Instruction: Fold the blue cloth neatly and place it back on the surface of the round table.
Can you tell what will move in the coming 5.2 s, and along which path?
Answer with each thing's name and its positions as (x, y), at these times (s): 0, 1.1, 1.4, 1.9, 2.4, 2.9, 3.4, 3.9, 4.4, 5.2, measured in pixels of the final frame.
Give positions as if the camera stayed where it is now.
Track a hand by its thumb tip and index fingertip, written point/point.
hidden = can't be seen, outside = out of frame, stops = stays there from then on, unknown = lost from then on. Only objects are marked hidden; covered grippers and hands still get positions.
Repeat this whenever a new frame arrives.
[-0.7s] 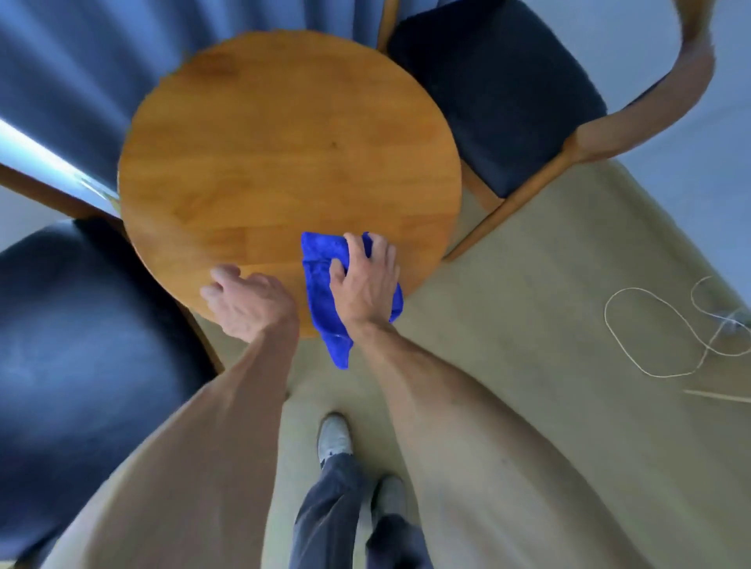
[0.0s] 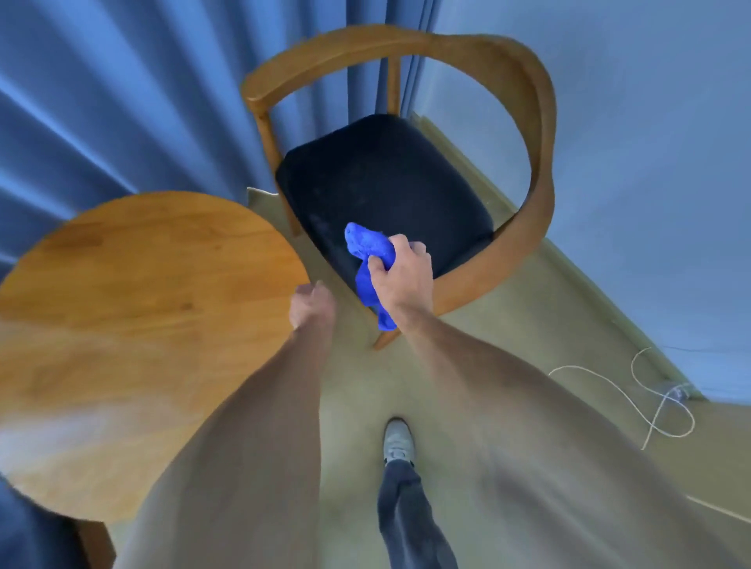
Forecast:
blue cloth: (371, 267) (7, 359) outside outside outside outside outside (5, 421) outside (105, 389)
left hand: (321, 285)/(318, 289) outside outside outside outside outside outside outside outside outside
right hand: (378, 257)/(387, 248) (36, 299)/(63, 293) outside outside (17, 380)/(24, 368) outside outside (81, 335)/(82, 328) (27, 247)/(19, 226) (199, 342)/(193, 350)

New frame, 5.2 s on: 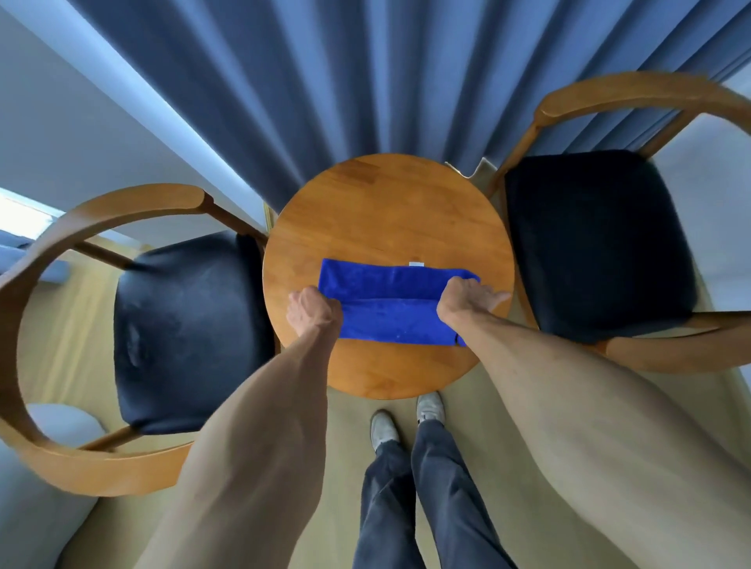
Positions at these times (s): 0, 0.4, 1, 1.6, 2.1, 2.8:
blue cloth: (393, 303) (394, 295) (411, 296) (429, 298) (398, 255) (382, 276)
left hand: (319, 304)/(323, 308) (349, 302)/(320, 293) (379, 287)/(383, 282) (401, 320)/(387, 325) (371, 261)/(362, 266) (355, 318)/(354, 321)
right hand: (459, 301)/(453, 305) (435, 301)/(434, 281) (455, 305)/(448, 296) (440, 307)/(466, 318) (420, 275)/(427, 263) (397, 319)/(407, 293)

